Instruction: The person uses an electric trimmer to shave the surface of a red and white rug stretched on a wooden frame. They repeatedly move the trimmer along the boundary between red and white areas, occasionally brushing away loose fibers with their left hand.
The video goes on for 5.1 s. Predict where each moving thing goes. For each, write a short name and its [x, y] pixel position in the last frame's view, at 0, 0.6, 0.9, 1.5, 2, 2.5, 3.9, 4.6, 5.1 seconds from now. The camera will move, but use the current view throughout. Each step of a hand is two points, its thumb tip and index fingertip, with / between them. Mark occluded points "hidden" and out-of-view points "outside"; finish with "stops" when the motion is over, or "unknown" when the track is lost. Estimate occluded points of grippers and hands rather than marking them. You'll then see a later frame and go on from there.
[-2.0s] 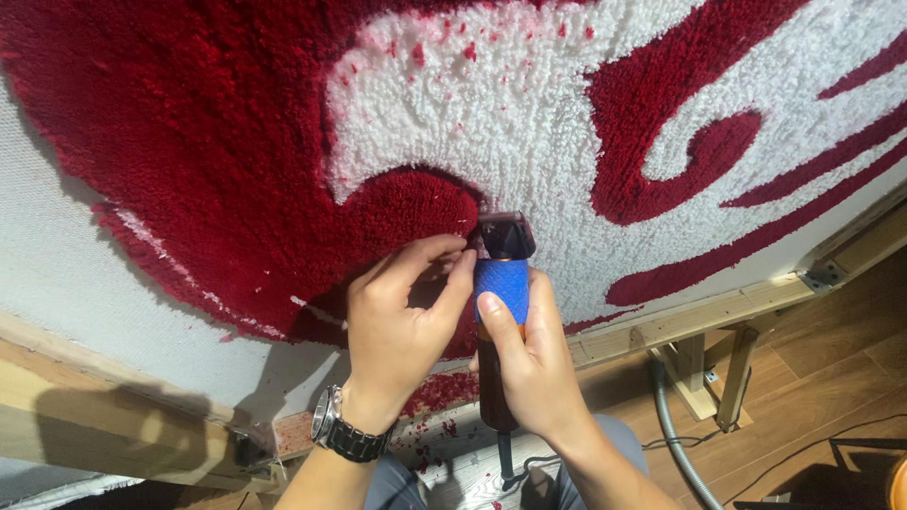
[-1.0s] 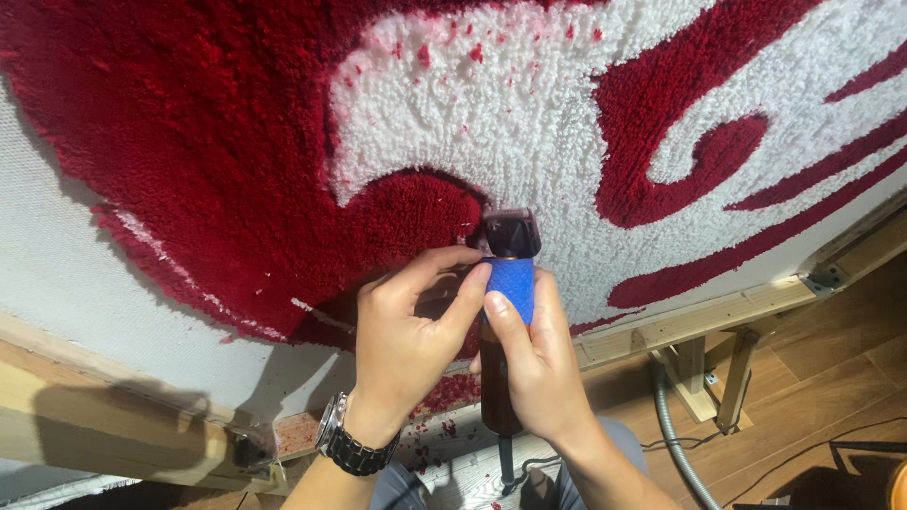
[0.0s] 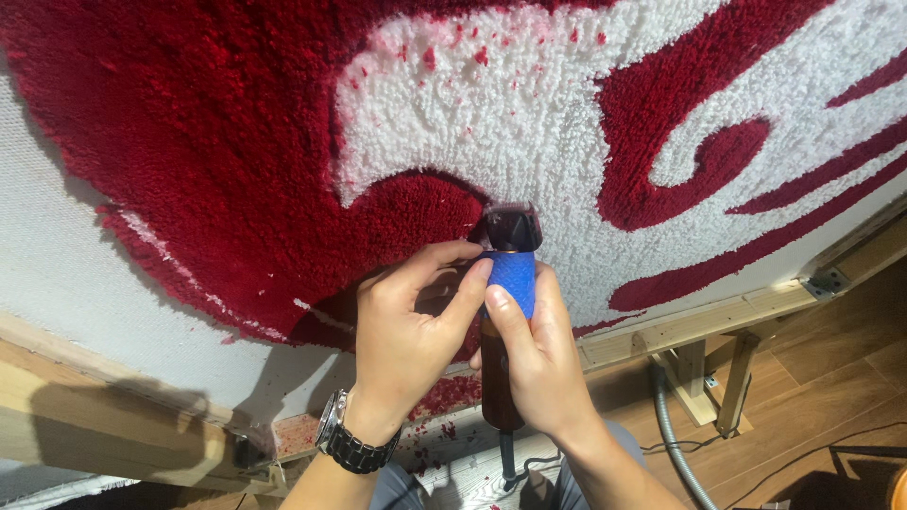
electric trimmer with blue grip: [510, 288] [512, 287] [516, 294] [510, 286] [510, 284] [515, 291] [548, 302] [564, 310] [514, 319]
left hand: [483, 271]/[481, 254] [483, 267]/[482, 253] [488, 277]/[485, 260] [483, 269]/[481, 254] [482, 266]/[481, 252] [486, 273]/[484, 258] [497, 208]/[487, 200] [490, 273]/[458, 296] [500, 322]/[515, 314]
right hand: [495, 293]/[494, 283] [493, 294]/[498, 280] [499, 299]/[500, 286] [493, 292]/[498, 283] [491, 292]/[500, 275] [496, 298]/[503, 278] [530, 308]/[542, 280] [545, 332]/[547, 282] [529, 319]/[503, 329]

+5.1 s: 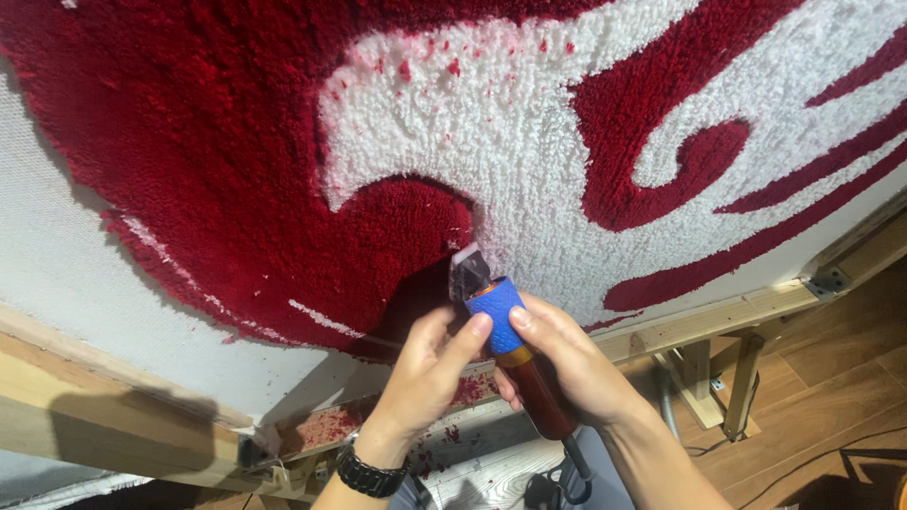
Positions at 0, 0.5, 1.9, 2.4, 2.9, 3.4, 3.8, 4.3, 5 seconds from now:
electric trimmer with blue grip: [499, 317] [503, 314] [510, 298] [512, 295] [511, 301] [512, 294] [513, 289] [514, 282] [519, 290]
left hand: [484, 320]/[501, 312] [494, 319]/[499, 315] [501, 306]/[497, 294] [503, 300]/[501, 290] [502, 310]/[499, 287] [501, 303]/[497, 284] [500, 300]/[496, 280] [506, 292]/[503, 275] [509, 302]/[507, 274]
right hand: [512, 316]/[489, 327] [516, 304]/[500, 342] [523, 283]/[504, 330] [524, 279]/[507, 320] [524, 286]/[507, 327] [526, 278]/[510, 324] [525, 275]/[511, 314] [528, 268]/[513, 309] [533, 277]/[520, 318]

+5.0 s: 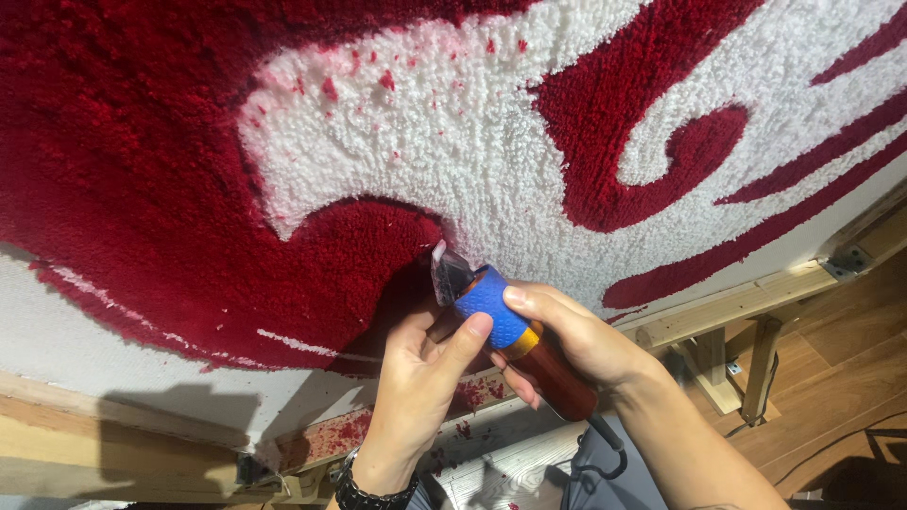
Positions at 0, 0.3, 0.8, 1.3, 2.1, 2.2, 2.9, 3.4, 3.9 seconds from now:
electric trimmer with blue grip: [493, 309] [493, 302] [493, 298] [492, 293] [492, 289] [492, 288] [496, 294] [548, 307] [585, 302]
left hand: [482, 323]/[482, 289] [481, 317]/[479, 288] [482, 309]/[484, 289] [479, 305]/[484, 289] [478, 300]/[486, 288] [478, 301]/[484, 285] [477, 309]/[481, 277] [484, 318]/[459, 279] [442, 244]/[429, 224]
right hand: [507, 295]/[496, 338] [506, 286]/[497, 329] [505, 280]/[499, 323] [504, 277]/[496, 320] [503, 273]/[496, 315] [504, 272]/[496, 313] [508, 276]/[497, 318] [571, 310]/[528, 311] [610, 307]/[568, 307]

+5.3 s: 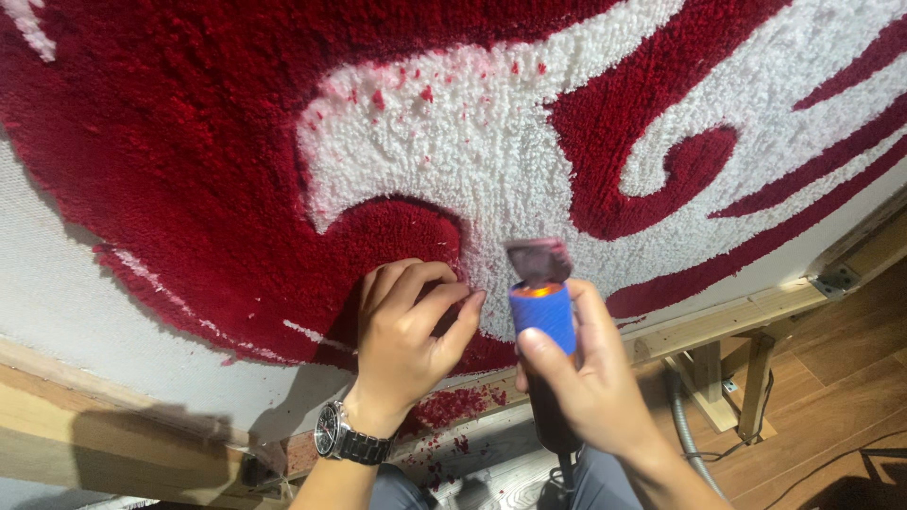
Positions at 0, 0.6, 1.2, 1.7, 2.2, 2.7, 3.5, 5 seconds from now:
electric trimmer with blue grip: [543, 322] [477, 337] [466, 330] stops
left hand: [479, 295]/[465, 294] [447, 324]/[449, 295] [440, 322]/[442, 290] [438, 317]/[440, 282] [442, 325]/[442, 292] [439, 315]/[438, 281] [441, 327]/[442, 291] [437, 327]/[434, 289]
right hand: [525, 335]/[533, 302] [480, 339]/[467, 322] [461, 335]/[457, 326] [461, 328]/[456, 312] [463, 335]/[458, 323] [459, 323]/[455, 299] [459, 336]/[465, 314] [444, 332]/[467, 305]

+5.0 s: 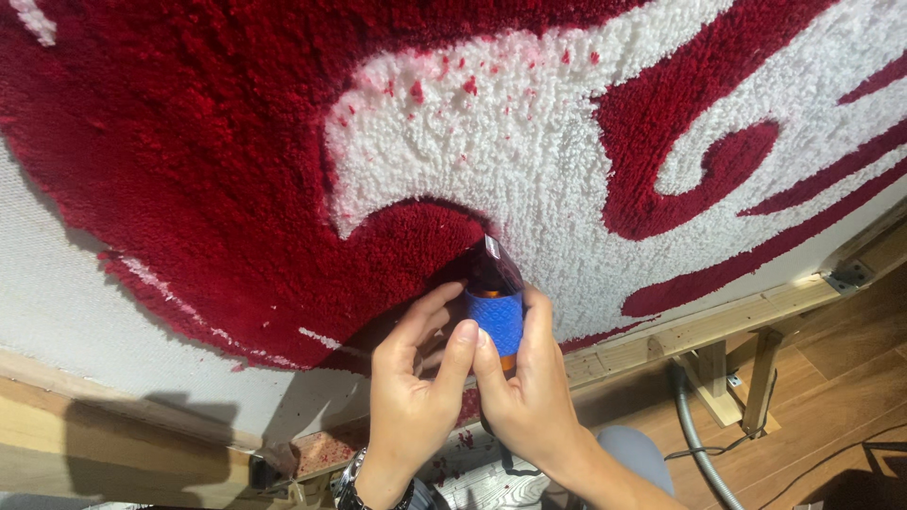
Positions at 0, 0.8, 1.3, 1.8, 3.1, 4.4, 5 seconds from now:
electric trimmer with blue grip: [495, 324] [485, 313] [492, 332] [487, 318] [479, 313] [480, 311] [486, 317]
left hand: [471, 328]/[463, 287] [461, 318]/[452, 275] [471, 335]/[464, 291] [465, 324]/[460, 281] [456, 314]/[446, 273] stops
right hand: [477, 333]/[497, 303] [466, 322]/[490, 282] [477, 342]/[494, 312] [473, 330]/[493, 304] [458, 324]/[490, 273] [460, 318]/[491, 267] [466, 324]/[497, 275]

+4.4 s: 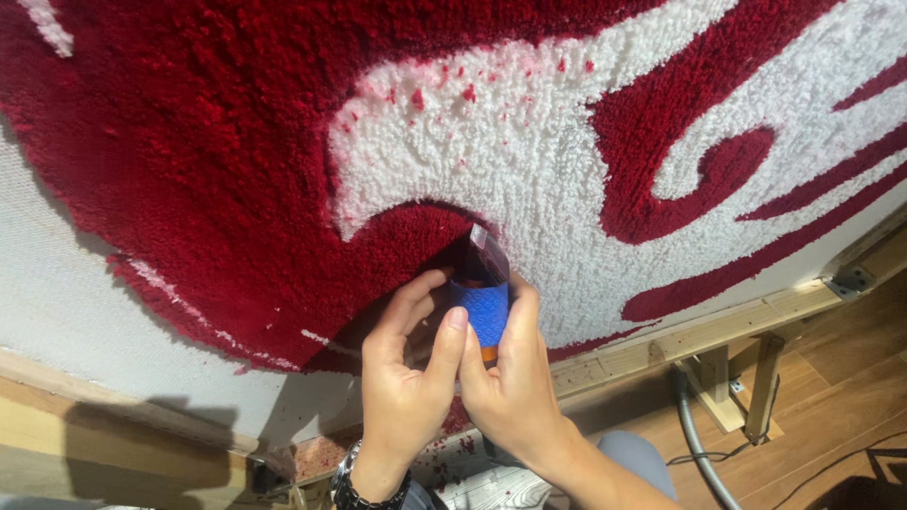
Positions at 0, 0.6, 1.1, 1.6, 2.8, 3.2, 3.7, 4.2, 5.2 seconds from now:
electric trimmer with blue grip: [480, 315] [487, 321] [485, 316] [487, 323] [545, 322] [519, 332] [501, 329] [495, 318] [486, 310]
left hand: [458, 315]/[447, 276] [463, 316]/[453, 278] [460, 312]/[448, 275] [462, 319]/[445, 276] [457, 322]/[446, 283] [489, 340]/[466, 304] [493, 326]/[463, 294] [488, 314]/[454, 281] [475, 306]/[442, 272]
right hand: [461, 322]/[492, 272] [467, 327]/[498, 279] [463, 325]/[495, 273] [467, 330]/[499, 277] [527, 330]/[550, 272] [520, 339]/[512, 297] [499, 332]/[497, 292] [487, 324]/[493, 280] [475, 314]/[485, 264]

